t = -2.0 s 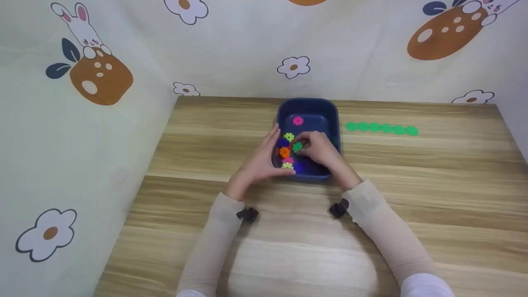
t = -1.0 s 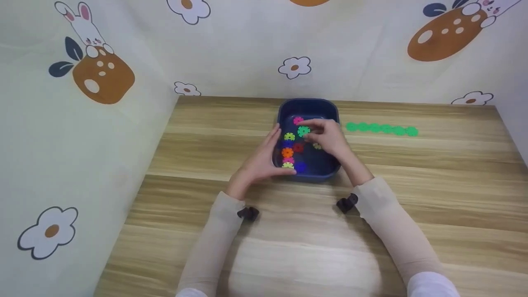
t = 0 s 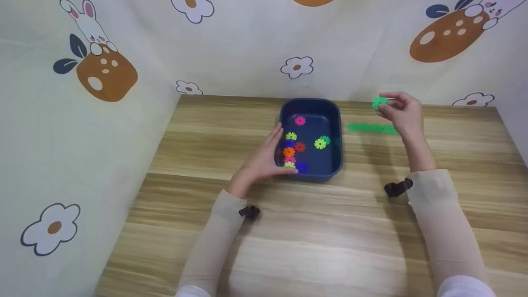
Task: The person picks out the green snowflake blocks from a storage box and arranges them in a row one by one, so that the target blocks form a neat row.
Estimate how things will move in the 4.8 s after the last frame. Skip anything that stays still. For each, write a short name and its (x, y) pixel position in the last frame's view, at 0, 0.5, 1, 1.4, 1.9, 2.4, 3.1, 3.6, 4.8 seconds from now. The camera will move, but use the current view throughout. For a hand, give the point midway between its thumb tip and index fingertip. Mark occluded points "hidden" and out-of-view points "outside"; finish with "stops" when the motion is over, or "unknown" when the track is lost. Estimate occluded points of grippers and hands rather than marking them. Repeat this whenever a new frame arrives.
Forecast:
green snowflake block: (380, 104) (417, 107) (429, 120) (426, 128) stops
right hand: (376, 103) (417, 106) (427, 120) (427, 129) (430, 129) (429, 127) (402, 113) (366, 108) (300, 132)

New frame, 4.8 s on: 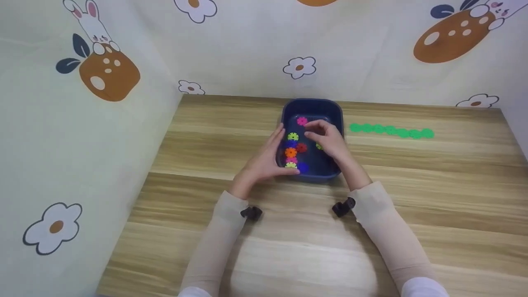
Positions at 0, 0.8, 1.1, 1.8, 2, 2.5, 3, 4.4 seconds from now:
green snowflake block: hidden (305, 147) (302, 153) (296, 162) (295, 162) (292, 152) (296, 142) (369, 110)
yellow-green snowflake block: (319, 146) (310, 154) (308, 158) (301, 163) stops
right hand: (302, 132) (297, 147) (300, 151) (297, 161) (296, 161) (292, 153) (297, 140) (371, 109)

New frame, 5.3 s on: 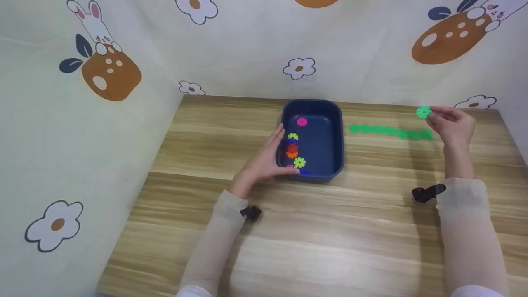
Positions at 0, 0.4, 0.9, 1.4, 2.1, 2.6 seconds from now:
green snowflake block: (423, 112) (438, 125) (439, 132) (440, 133) stops
right hand: (426, 114) (438, 125) (439, 132) (442, 135) stops

